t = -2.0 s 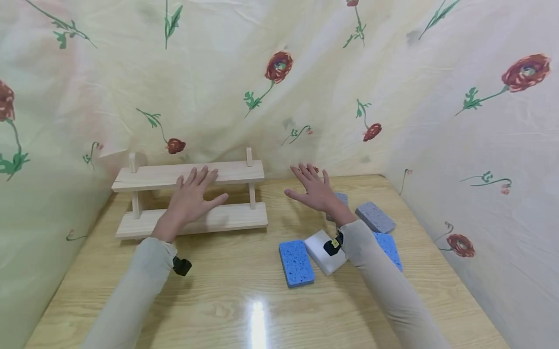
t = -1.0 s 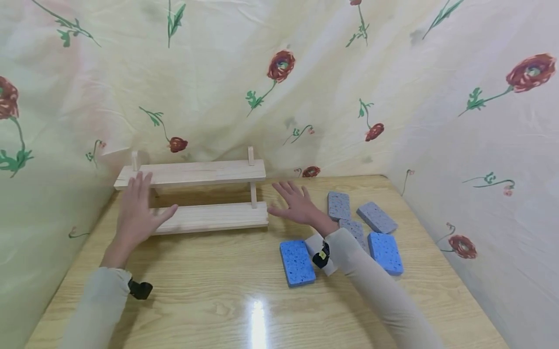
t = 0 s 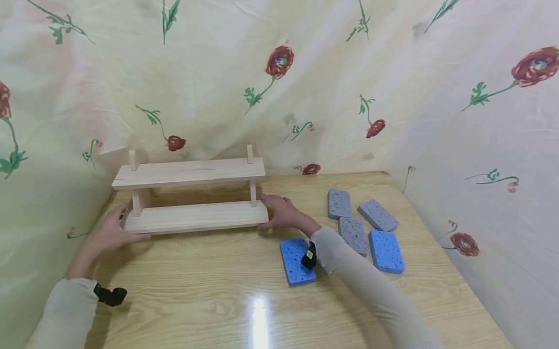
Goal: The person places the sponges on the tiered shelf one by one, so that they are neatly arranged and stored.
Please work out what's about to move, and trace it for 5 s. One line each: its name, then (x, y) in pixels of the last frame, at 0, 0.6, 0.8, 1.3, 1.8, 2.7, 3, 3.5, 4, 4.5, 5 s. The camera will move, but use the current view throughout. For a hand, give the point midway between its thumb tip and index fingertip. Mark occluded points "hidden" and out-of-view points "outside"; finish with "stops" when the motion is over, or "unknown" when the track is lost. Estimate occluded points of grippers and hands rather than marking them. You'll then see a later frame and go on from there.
two-tier wooden shelf: (191, 176) (193, 176) (194, 176) (200, 176) (202, 174) (235, 173) (245, 172) (251, 171) stops
left hand: (150, 216) (149, 220) (150, 219) (154, 218) (156, 216) (190, 216) (200, 214) (207, 213) stops
right hand: (267, 211) (267, 213) (269, 213) (274, 214) (278, 213) (308, 210) (317, 209) (321, 207) stops

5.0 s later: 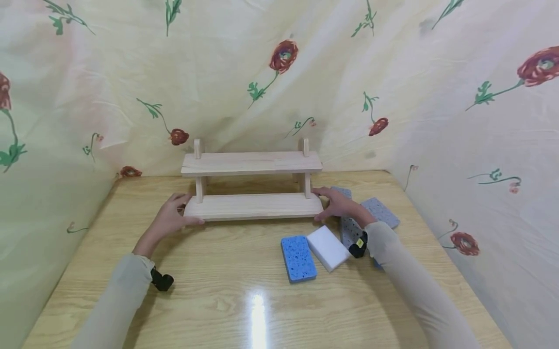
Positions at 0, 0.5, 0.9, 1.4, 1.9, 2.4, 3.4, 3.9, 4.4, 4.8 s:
blue sponge: (299, 259) (299, 259) (299, 259) (299, 259) (298, 261) (299, 259) (293, 236) (294, 200) (296, 170) (296, 162)
right hand: (321, 203) (321, 203) (317, 202) (303, 238) (298, 261) (299, 263) (294, 239) (294, 203) (297, 173) (298, 163)

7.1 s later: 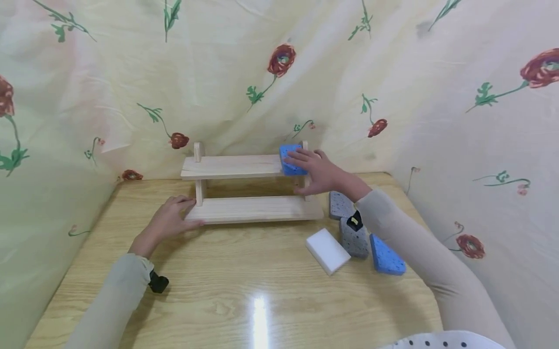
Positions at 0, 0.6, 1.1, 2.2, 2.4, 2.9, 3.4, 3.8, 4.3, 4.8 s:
white sponge: (328, 250) (328, 250) (328, 250) (320, 255) (318, 253) (311, 252) (302, 251) (294, 246) (281, 229) (268, 202)
right hand: (298, 175) (315, 219) (323, 251) (323, 258) (320, 258) (314, 257) (305, 254) (296, 247) (283, 230) (272, 205)

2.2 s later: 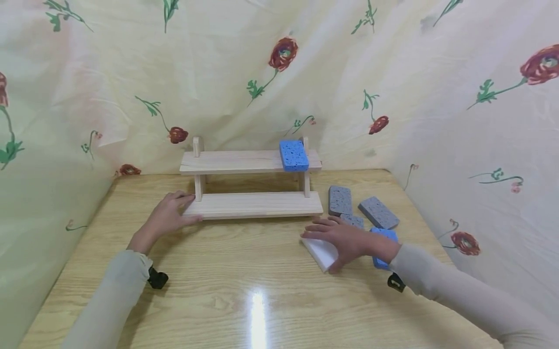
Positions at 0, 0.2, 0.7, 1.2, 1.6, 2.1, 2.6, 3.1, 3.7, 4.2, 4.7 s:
white sponge: (322, 251) (320, 249) (313, 248) (305, 247) (297, 242) (284, 225) (272, 198) (266, 173) (263, 156) stops
right hand: (323, 254) (320, 254) (314, 252) (305, 250) (296, 243) (284, 226) (273, 201) (266, 175) (263, 157) stops

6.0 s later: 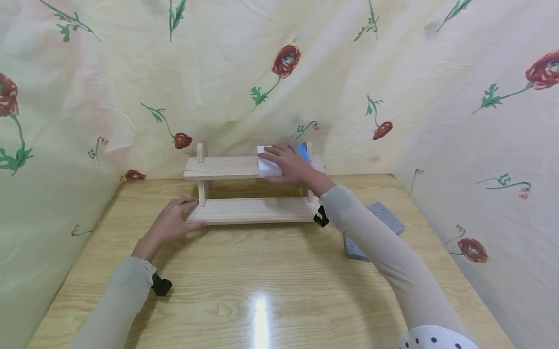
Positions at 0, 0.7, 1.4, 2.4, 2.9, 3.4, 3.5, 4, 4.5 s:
right hand: (270, 167) (280, 173) (311, 186) (345, 200) (348, 205) stops

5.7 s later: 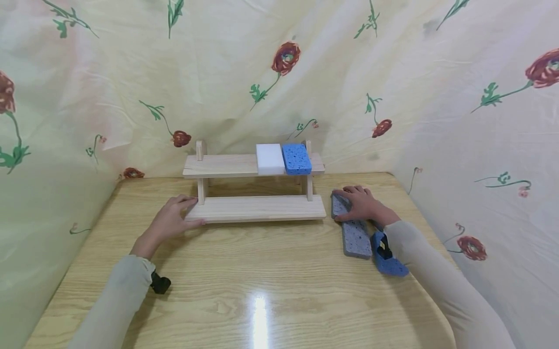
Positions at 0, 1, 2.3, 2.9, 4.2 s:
gray sponge: (341, 206) (341, 205) (340, 206) (339, 203) (340, 193)
right hand: (344, 205) (343, 205) (342, 204) (341, 202) (342, 193)

